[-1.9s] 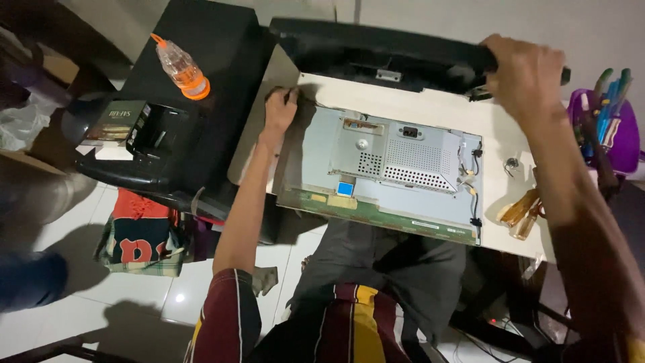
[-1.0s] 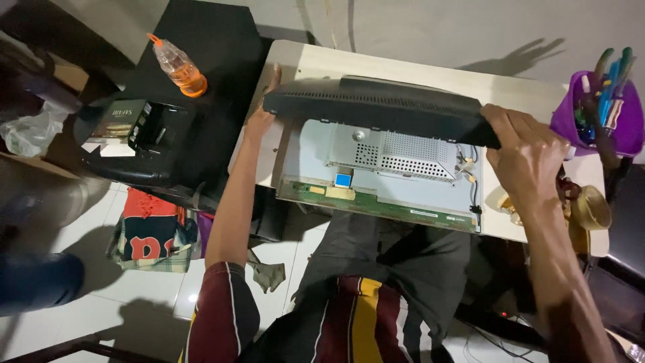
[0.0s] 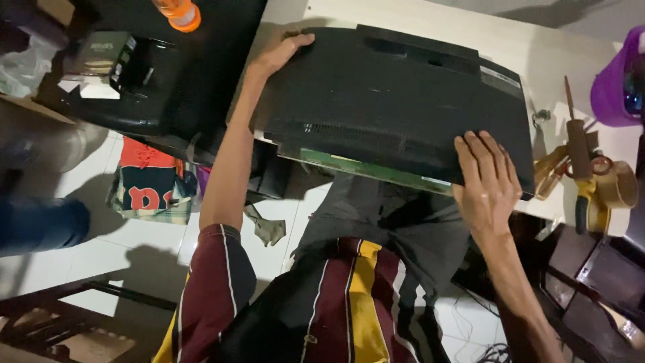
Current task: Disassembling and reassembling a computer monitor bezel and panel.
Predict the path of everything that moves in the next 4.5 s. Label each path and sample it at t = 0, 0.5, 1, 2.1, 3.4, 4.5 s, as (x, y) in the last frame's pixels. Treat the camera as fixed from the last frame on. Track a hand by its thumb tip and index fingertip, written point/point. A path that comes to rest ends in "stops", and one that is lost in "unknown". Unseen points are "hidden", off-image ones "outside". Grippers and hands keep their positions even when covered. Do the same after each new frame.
black monitor back cover: (393, 106) (395, 107) (395, 112) (395, 113) (399, 114) (399, 120)
left hand: (311, 37)/(310, 42) (312, 43)/(308, 44) (313, 37)/(297, 33) (303, 49)/(297, 42) (313, 72)/(291, 71) (284, 159)/(300, 133)
right hand: (457, 164)/(459, 137) (436, 189)/(440, 142) (437, 185)/(435, 135) (439, 195)/(426, 140) (480, 156)/(517, 136) (464, 204)/(481, 177)

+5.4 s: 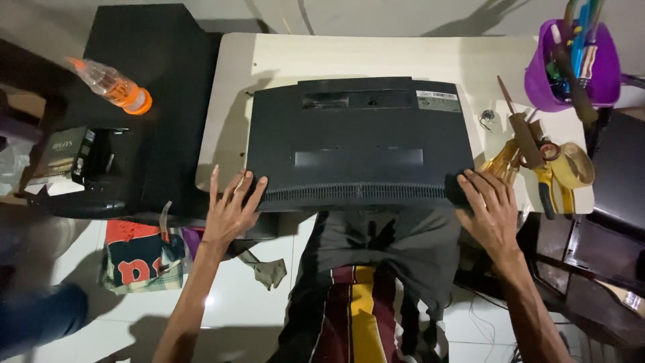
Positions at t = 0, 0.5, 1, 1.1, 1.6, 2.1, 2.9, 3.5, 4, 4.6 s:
black monitor back cover: (359, 143) (359, 143) (358, 141) (359, 137) (367, 89) (369, 42) outside (362, 177) (358, 182) (357, 181)
metal-framed LCD panel: hidden hidden hidden hidden (368, 113) (365, 82) (365, 82) (356, 109) (354, 116) (351, 116)
left hand: (256, 197)/(270, 179) (252, 196)/(264, 175) (248, 188)/(255, 169) (248, 183)/(248, 163) (242, 118)/(220, 95) (222, 72)/(205, 48) (235, 22)/(226, 17) (262, 54)/(251, 47) (260, 70)/(255, 76) (257, 193)/(240, 178)
right hand: (456, 200)/(456, 174) (456, 166)/(454, 138) (464, 161)/(456, 130) (467, 155)/(460, 125) (487, 107)/(490, 75) (481, 78)/(496, 72) (485, 58)/(483, 59) (452, 80)/(467, 92) (448, 86)/(460, 102) (462, 110)/(470, 89)

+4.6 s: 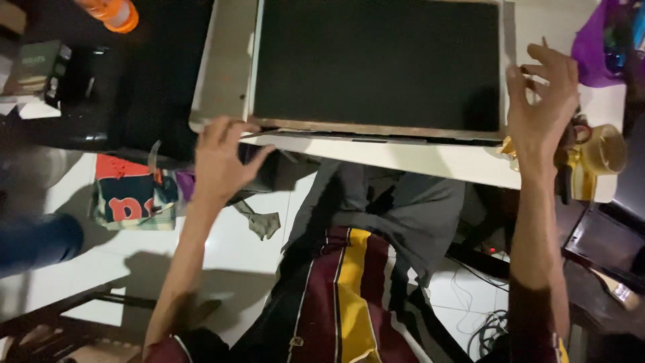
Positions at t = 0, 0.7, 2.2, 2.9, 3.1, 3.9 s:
thin monitor cable: (258, 134) (304, 139) (344, 136) (382, 146) (391, 156) (394, 162)
black monitor bezel frame: (615, 207) (615, 207) (615, 207) (615, 207) (615, 207) outside
left hand: (269, 142)/(252, 123) (294, 157)/(294, 157) (321, 145)/(324, 142) (379, 162)/(383, 139) (397, 163)/(405, 147) (404, 163)/(411, 161)
right hand: (511, 74)/(528, 49) (383, 147)/(379, 138) (377, 140)/(378, 134) (398, 158)/(401, 152) (421, 171)/(423, 167) (577, 281)/(577, 276)

